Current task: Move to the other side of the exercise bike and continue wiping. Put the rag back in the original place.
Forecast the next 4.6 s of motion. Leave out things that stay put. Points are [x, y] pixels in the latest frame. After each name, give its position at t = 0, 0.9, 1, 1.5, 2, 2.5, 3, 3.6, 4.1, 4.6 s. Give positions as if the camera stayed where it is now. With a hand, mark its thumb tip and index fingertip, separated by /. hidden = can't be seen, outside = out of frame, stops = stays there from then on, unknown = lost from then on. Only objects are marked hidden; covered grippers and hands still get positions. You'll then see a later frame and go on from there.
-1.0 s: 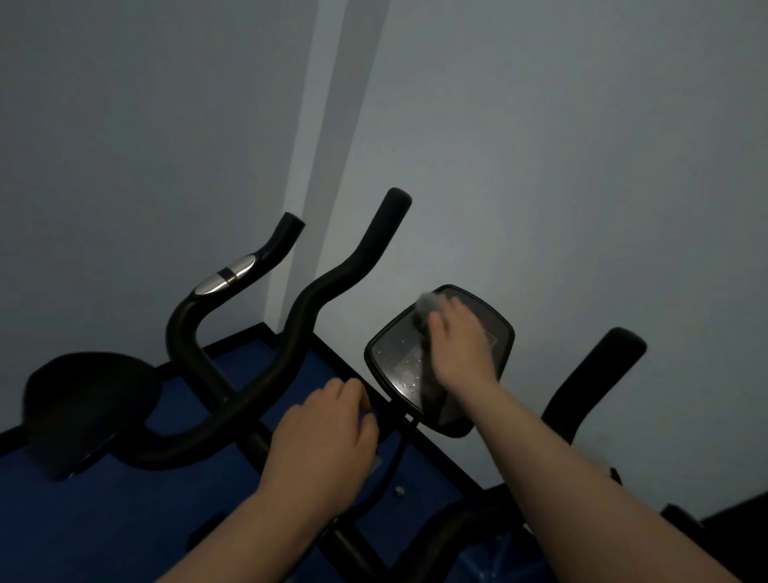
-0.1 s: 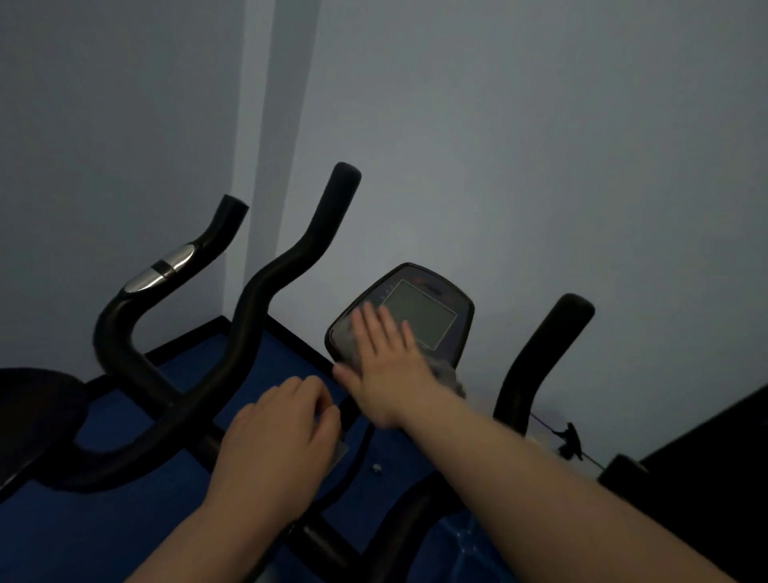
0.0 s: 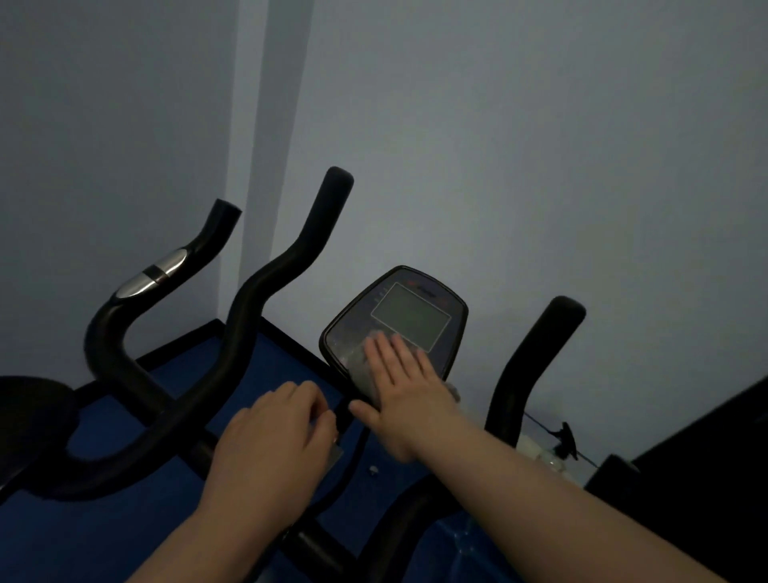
gray cloth rag: [382, 371] [415, 354] [421, 321] [373, 364] outside outside outside outside [651, 545] [565, 498]
left hand: [334, 399]/[330, 417] [321, 399]/[319, 416] [321, 399]/[318, 415] [309, 403]/[310, 418] outside outside outside outside [618, 525]/[611, 521] [575, 495]/[571, 495]
right hand: [353, 391]/[375, 331] [399, 352]/[426, 308] [406, 323]/[439, 290] [398, 350]/[377, 348] outside/[442, 560] outside outside outside [659, 534]/[661, 542] [575, 515]/[569, 517]

